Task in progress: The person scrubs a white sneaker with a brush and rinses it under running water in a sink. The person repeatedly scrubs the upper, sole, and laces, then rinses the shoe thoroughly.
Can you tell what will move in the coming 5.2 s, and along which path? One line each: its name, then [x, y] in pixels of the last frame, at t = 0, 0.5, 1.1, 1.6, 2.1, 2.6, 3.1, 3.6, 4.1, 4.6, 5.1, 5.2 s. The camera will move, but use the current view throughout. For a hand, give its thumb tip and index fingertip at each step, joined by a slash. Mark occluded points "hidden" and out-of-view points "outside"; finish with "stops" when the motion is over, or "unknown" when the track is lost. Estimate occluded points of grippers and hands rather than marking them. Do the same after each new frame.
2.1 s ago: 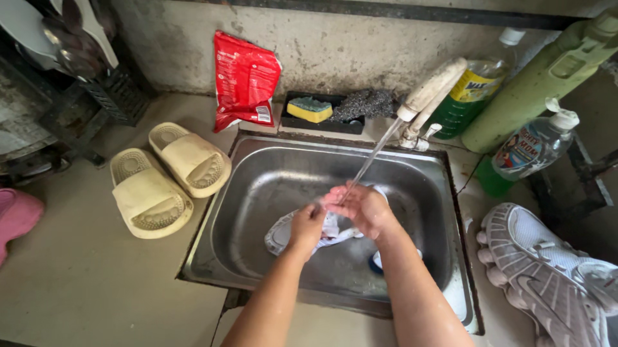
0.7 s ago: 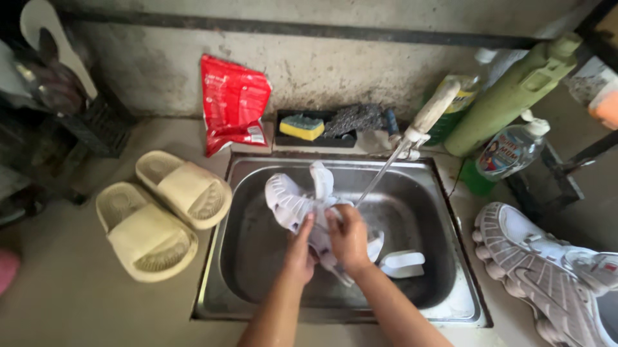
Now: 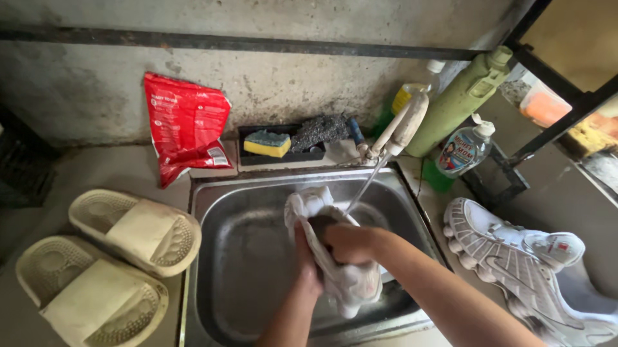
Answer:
white sneaker: [330, 249] [327, 251] [290, 209] [289, 211] [333, 227] [358, 242] [364, 242] [359, 231] [327, 224] [308, 229] [320, 231] [327, 224]
left hand: [295, 225]/[328, 219] [305, 223]/[316, 222] [297, 218]/[265, 209] [298, 221]/[262, 212] [315, 223]/[324, 221] [324, 227]/[327, 234] [306, 223]/[318, 231] [289, 226]/[314, 217] [269, 239]/[273, 217] [259, 248]/[254, 224] [270, 242]/[273, 226] [271, 244]/[280, 225]
right hand: [336, 254]/[323, 249] [325, 255]/[324, 250] [329, 269]/[331, 258] [318, 269]/[321, 256] [364, 258]/[384, 232] [391, 252]/[386, 226] [405, 257]/[408, 225] [409, 237]/[420, 204] [380, 190]/[371, 200] [332, 195]/[321, 201] [301, 223]/[309, 213] [303, 221]/[317, 214]

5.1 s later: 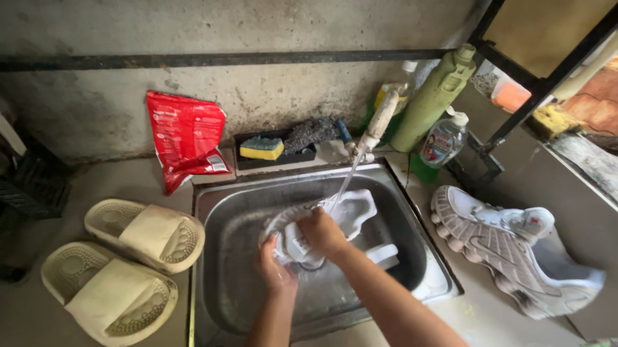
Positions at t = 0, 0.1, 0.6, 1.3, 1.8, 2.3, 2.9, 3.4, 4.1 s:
white sneaker: [317, 227] [322, 219] [302, 208] [317, 209] [346, 239] [369, 249] [358, 228] [301, 219] [331, 208]
left hand: [270, 239]/[273, 225] [272, 241]/[280, 224] [266, 238]/[285, 230] [254, 232]/[269, 222] [276, 229]/[283, 226] [311, 219]/[312, 209] [308, 215]/[314, 200] [305, 196]/[311, 194] [366, 184]/[365, 181]
right hand: [299, 220]/[307, 212] [300, 218]/[313, 211] [314, 183]/[304, 189] [335, 178]/[314, 187] [328, 253]/[335, 238] [389, 269]/[375, 261] [391, 245]/[378, 245] [326, 229]/[319, 227] [371, 183]/[364, 182]

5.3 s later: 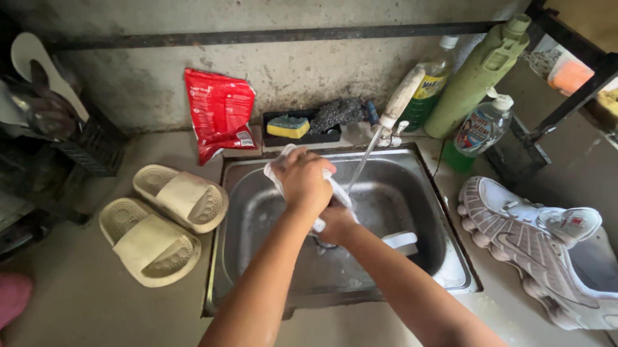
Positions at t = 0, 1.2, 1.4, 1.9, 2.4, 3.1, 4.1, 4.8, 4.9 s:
white sneaker: [314, 193] [319, 200] [327, 219] [338, 219] [330, 209] [292, 186] [288, 186] [322, 188] [318, 190]
left hand: [322, 180]/[332, 174] [324, 212]/[298, 194] [318, 218]/[301, 202] [326, 206]/[318, 197] [314, 206]/[305, 193] [304, 205]/[260, 195] [303, 206]/[253, 194] [327, 212]/[286, 188] [325, 212]/[285, 188]
right hand: [313, 231]/[307, 213] [325, 239]/[322, 230] [323, 238]/[318, 232] [331, 223]/[327, 211] [310, 221]/[309, 196] [339, 204]/[342, 196] [342, 191]/[340, 199] [371, 199]/[375, 197] [353, 213]/[350, 200]

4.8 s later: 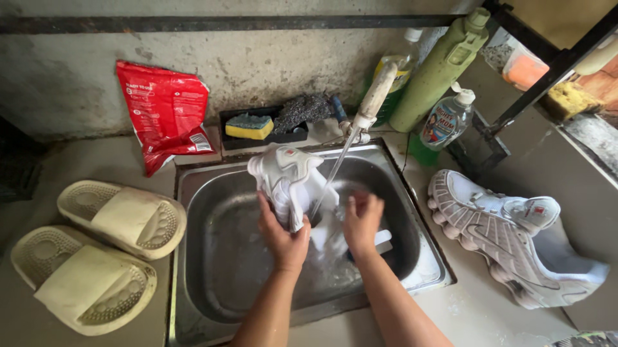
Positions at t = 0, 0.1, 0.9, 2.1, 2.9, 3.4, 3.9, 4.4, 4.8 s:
white sneaker: [297, 193] [293, 195] [297, 195] [295, 195] [354, 228] [364, 214] [300, 219] [282, 219] [280, 219]
left hand: [304, 218]/[259, 195] [302, 218]/[257, 195] [303, 217]/[262, 194] [241, 201]/[263, 181] [291, 188]/[292, 183] [348, 188]/[345, 166] [298, 203]/[289, 205] [291, 208]/[281, 214] [284, 208]/[274, 215]
right hand: [348, 200]/[351, 198] [331, 217]/[328, 204] [304, 243]/[307, 233] [322, 177]/[306, 184] [341, 235]/[342, 221] [362, 235]/[354, 230] [333, 195]/[330, 189] [298, 220]/[311, 209] [294, 224]/[294, 211]

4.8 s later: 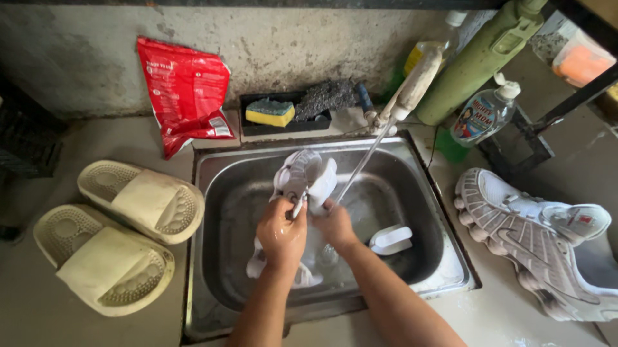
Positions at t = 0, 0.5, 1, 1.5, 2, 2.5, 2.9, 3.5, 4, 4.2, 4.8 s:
white sneaker: [297, 212] [298, 211] [308, 219] [306, 220] [309, 226] [306, 235] [323, 233] [351, 228] [334, 196] [326, 198] [331, 203]
left hand: [304, 202]/[293, 209] [302, 201]/[291, 208] [302, 203]/[294, 209] [324, 210]/[322, 211] [320, 220]/[324, 219] [304, 216]/[304, 204] [319, 214]/[306, 211] [342, 203]/[330, 208] [305, 201]/[307, 209] [306, 201]/[307, 204] [320, 209]/[317, 202]
right hand: [310, 217]/[311, 203] [327, 210]/[322, 207] [328, 213]/[334, 208] [334, 215]/[331, 214] [332, 215]/[334, 209] [319, 225]/[321, 218] [349, 237]/[348, 218] [376, 236]/[374, 225] [316, 209]/[317, 202] [307, 226]/[296, 229] [318, 226]/[312, 222]

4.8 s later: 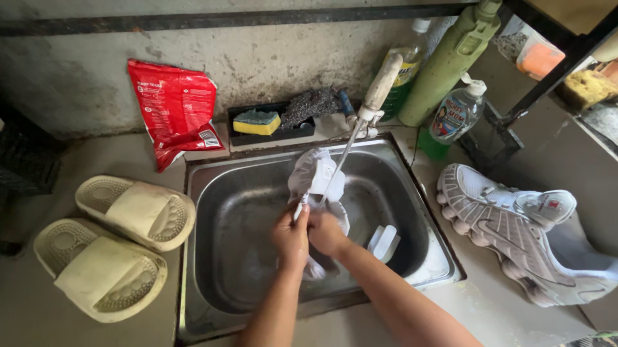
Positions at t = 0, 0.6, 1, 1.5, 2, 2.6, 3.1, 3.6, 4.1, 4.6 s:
white sneaker: [317, 202] [313, 209] [315, 221] [332, 195] [294, 196] [292, 195] [371, 204] [356, 205] [289, 217] [289, 217]
left hand: [305, 208]/[302, 202] [294, 208]/[295, 208] [287, 204]/[295, 203] [275, 206]/[294, 198] [191, 168]/[235, 155] [200, 155]/[225, 154] [288, 189]/[309, 187] [286, 175]/[296, 174] [242, 200]/[236, 191] [250, 199]/[235, 190]
right hand: [307, 226]/[301, 222] [298, 261]/[297, 241] [320, 279]/[317, 263] [400, 167]/[377, 162] [349, 192]/[324, 194] [362, 192]/[329, 191] [446, 200]/[440, 167] [408, 211]/[411, 187] [314, 191]/[309, 181] [327, 195]/[327, 173]

